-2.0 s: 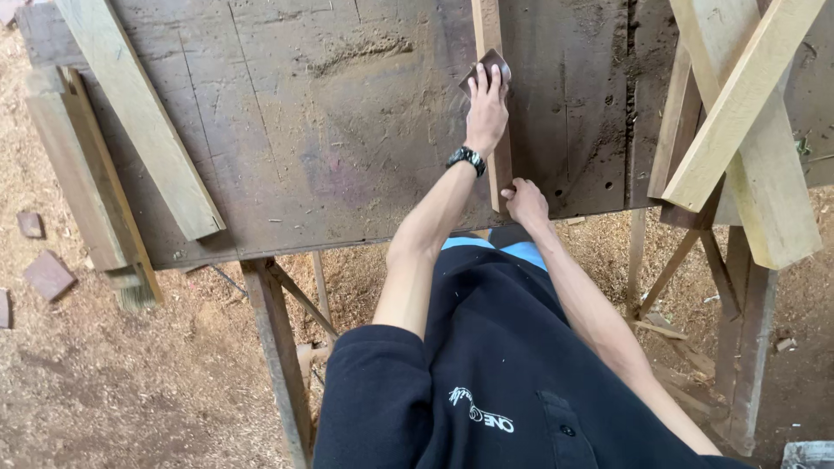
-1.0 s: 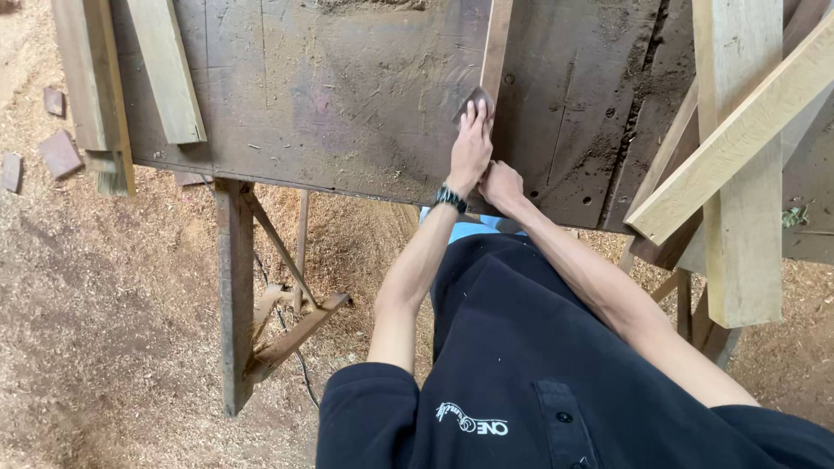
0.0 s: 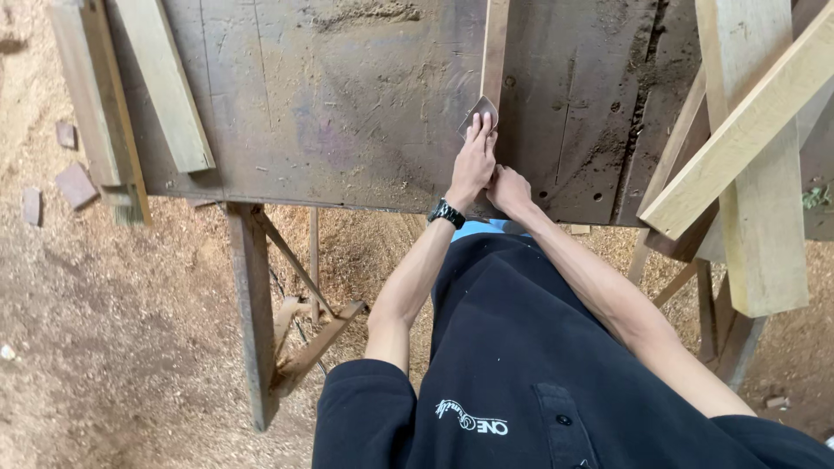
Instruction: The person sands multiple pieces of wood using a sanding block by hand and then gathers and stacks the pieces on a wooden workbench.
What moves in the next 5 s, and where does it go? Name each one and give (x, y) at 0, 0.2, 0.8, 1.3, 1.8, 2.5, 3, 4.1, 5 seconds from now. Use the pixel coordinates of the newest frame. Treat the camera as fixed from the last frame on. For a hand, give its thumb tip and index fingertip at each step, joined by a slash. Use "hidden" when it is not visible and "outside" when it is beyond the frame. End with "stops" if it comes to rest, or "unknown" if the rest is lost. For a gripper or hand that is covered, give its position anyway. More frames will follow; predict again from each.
dark brown sanding block: (480, 119) (482, 84) (486, 52) (493, 76) (496, 94) (524, 102) (530, 74) (542, 13) (534, 50)
long narrow wooden strip: (494, 76) (495, 82) (497, 84) (504, 78) (515, 69) (522, 79) (523, 81) (526, 75) (522, 81)
left hand: (492, 138)/(487, 116) (495, 97)/(488, 75) (501, 68)/(492, 43) (506, 95)/(499, 70) (508, 113)/(502, 90) (537, 114)/(527, 95) (544, 96)/(540, 66) (557, 38)/(558, 9) (546, 72)/(547, 46)
right hand: (486, 181)/(493, 178) (485, 183)/(498, 180) (489, 184)/(501, 183) (491, 181)/(503, 181) (490, 186)/(497, 184) (498, 189)/(510, 177) (508, 190)/(531, 176) (517, 186)/(542, 171) (532, 199)/(547, 206)

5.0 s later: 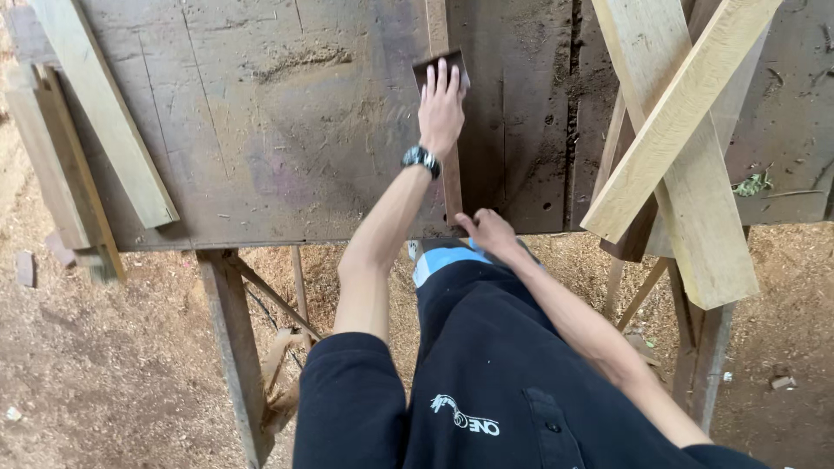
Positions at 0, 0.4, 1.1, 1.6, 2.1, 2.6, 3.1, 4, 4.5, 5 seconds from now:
dark brown sanding block: (440, 73) (432, 171) (426, 128) (442, 185) (442, 109) (436, 59) (449, 186) (445, 150) (448, 149) (444, 89)
long narrow wooden strip: (444, 99) (436, 105) (436, 105) (436, 105) (436, 105) (436, 105) (436, 105) (441, 120) (442, 110) (442, 110)
left hand: (456, 93)/(453, 67) (450, 188)/(447, 167) (438, 146)/(440, 127) (435, 210)/(444, 195) (427, 144)/(441, 118) (422, 97)/(438, 72) (433, 209)/(446, 192) (441, 208)/(421, 175) (444, 188)/(428, 152) (452, 189)/(431, 153)
right hand: (459, 216)/(479, 220) (457, 188)/(445, 171) (441, 162)/(420, 135) (447, 212)/(441, 188) (459, 141)/(448, 116) (454, 89)/(443, 69) (459, 213)/(449, 193) (435, 165)/(448, 144) (440, 164)/(450, 141) (438, 102)/(447, 79)

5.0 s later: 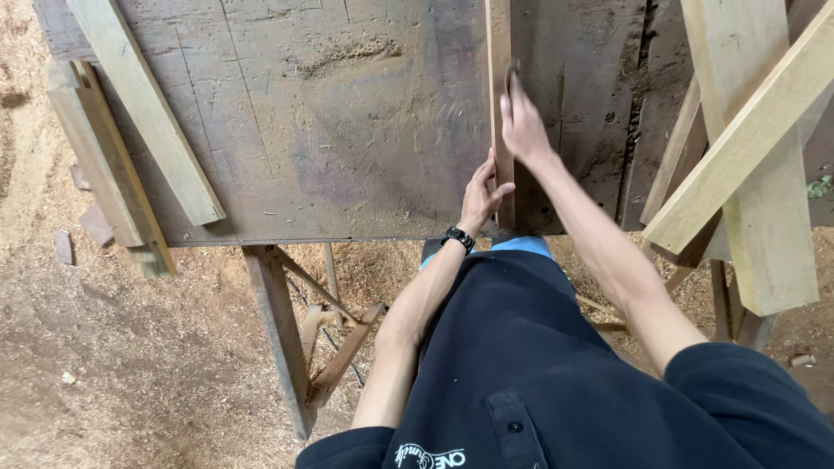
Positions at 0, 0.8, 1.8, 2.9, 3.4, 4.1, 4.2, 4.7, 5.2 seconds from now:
dark brown sanding block: (513, 78) (517, 104) (516, 61) (520, 97) (520, 83) (519, 84) (514, 132) (513, 114) (513, 109)
right hand: (506, 94)/(516, 66) (509, 119)/(519, 92) (509, 84)/(520, 54) (507, 119)/(520, 91) (508, 107)/(519, 78) (506, 114)/(517, 83) (507, 154)/(515, 124) (503, 136)/(514, 107) (503, 133)/(516, 105)

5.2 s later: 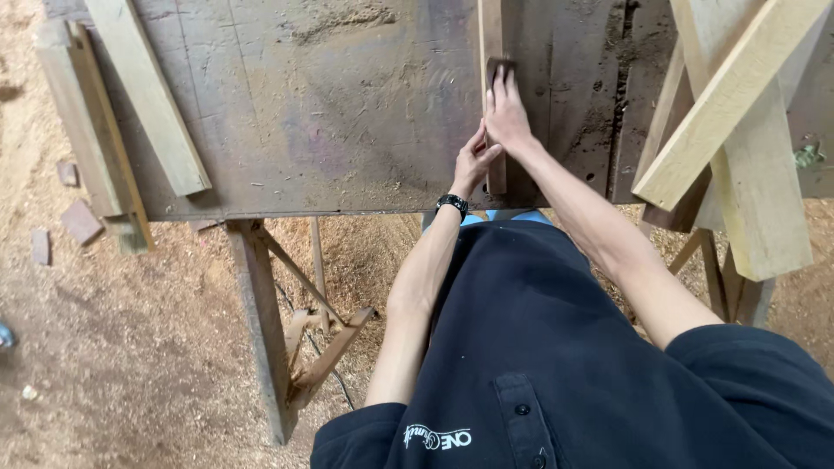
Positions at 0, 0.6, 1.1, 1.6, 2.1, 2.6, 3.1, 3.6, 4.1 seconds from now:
dark brown sanding block: (502, 73) (500, 137) (499, 139) (499, 116) (504, 107) (502, 105) (498, 83) (494, 54) (495, 68)
long narrow wooden strip: (493, 70) (487, 86) (492, 96) (491, 85) (495, 85) (493, 83) (490, 74) (487, 72) (488, 60)
left hand: (499, 148)/(485, 119) (493, 147)/(486, 120) (494, 150)/(488, 122) (491, 149)/(486, 124) (492, 147)/(486, 122) (488, 148)/(483, 125) (486, 143)/(481, 124) stops
right hand: (493, 95)/(504, 71) (495, 160)/(502, 134) (495, 162)/(500, 136) (494, 145)/(501, 115) (498, 136)/(503, 107) (495, 133)/(501, 103) (491, 113)/(496, 83) (479, 73)/(492, 44) (483, 90)/(494, 61)

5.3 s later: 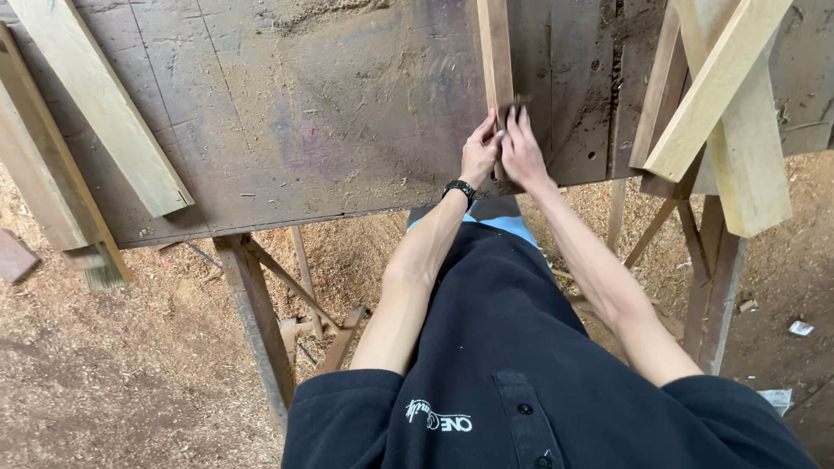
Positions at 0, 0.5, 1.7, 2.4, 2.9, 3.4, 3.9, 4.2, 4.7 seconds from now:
dark brown sanding block: (513, 113) (513, 140) (516, 89) (511, 135) (509, 134) (507, 142) (509, 135) (510, 114) (494, 87)
left hand: (501, 133)/(494, 109) (501, 131)/(494, 108) (498, 125)/(491, 106) (494, 123)/(485, 104) (496, 123)/(487, 104) (498, 126)/(489, 107) (495, 125)/(489, 107) (499, 121)/(490, 101) (488, 116)/(481, 102)
right hand: (507, 133)/(514, 106) (507, 164)/(512, 138) (513, 114)/(515, 84) (510, 160)/(507, 132) (508, 161)/(508, 131) (508, 162)/(507, 136) (507, 157)/(506, 132) (506, 134)/(509, 106) (497, 114)/(491, 87)

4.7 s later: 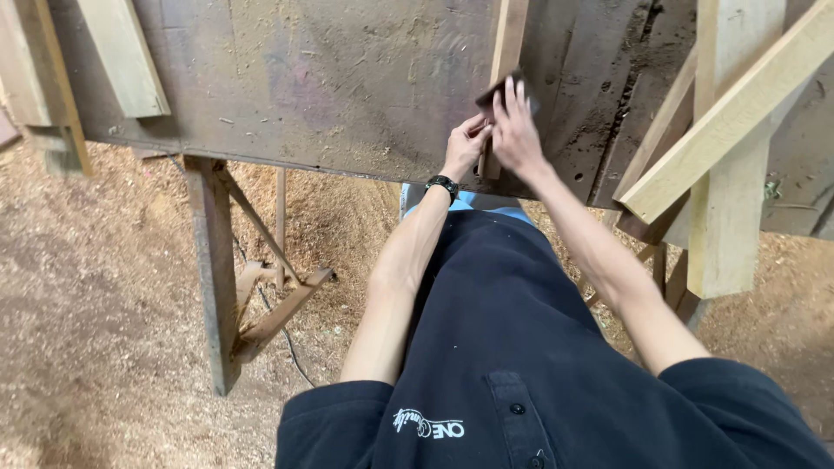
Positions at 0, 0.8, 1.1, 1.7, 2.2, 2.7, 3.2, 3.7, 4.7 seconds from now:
dark brown sanding block: (503, 95) (489, 67) (507, 14) (495, 78) (499, 95) (495, 117) (496, 119) (498, 120) (507, 118)
long narrow wooden strip: (507, 55) (501, 25) (502, 36) (503, 36) (504, 42) (506, 42) (505, 53) (511, 58) (513, 43)
left hand: (492, 124)/(490, 107) (483, 111)/(476, 108) (484, 112)/(479, 110) (484, 113)/(478, 113) (493, 136)/(475, 122) (494, 144)/(484, 130) (492, 151)/(485, 137) (493, 157)/(486, 143) (497, 167)/(487, 149)
right hand: (500, 125)/(500, 94) (497, 82)/(480, 67) (502, 40)/(489, 22) (500, 99)/(481, 82) (505, 121)/(484, 102) (498, 141)/(479, 119) (494, 142)/(482, 119) (487, 144)/(483, 119) (492, 135)/(496, 109)

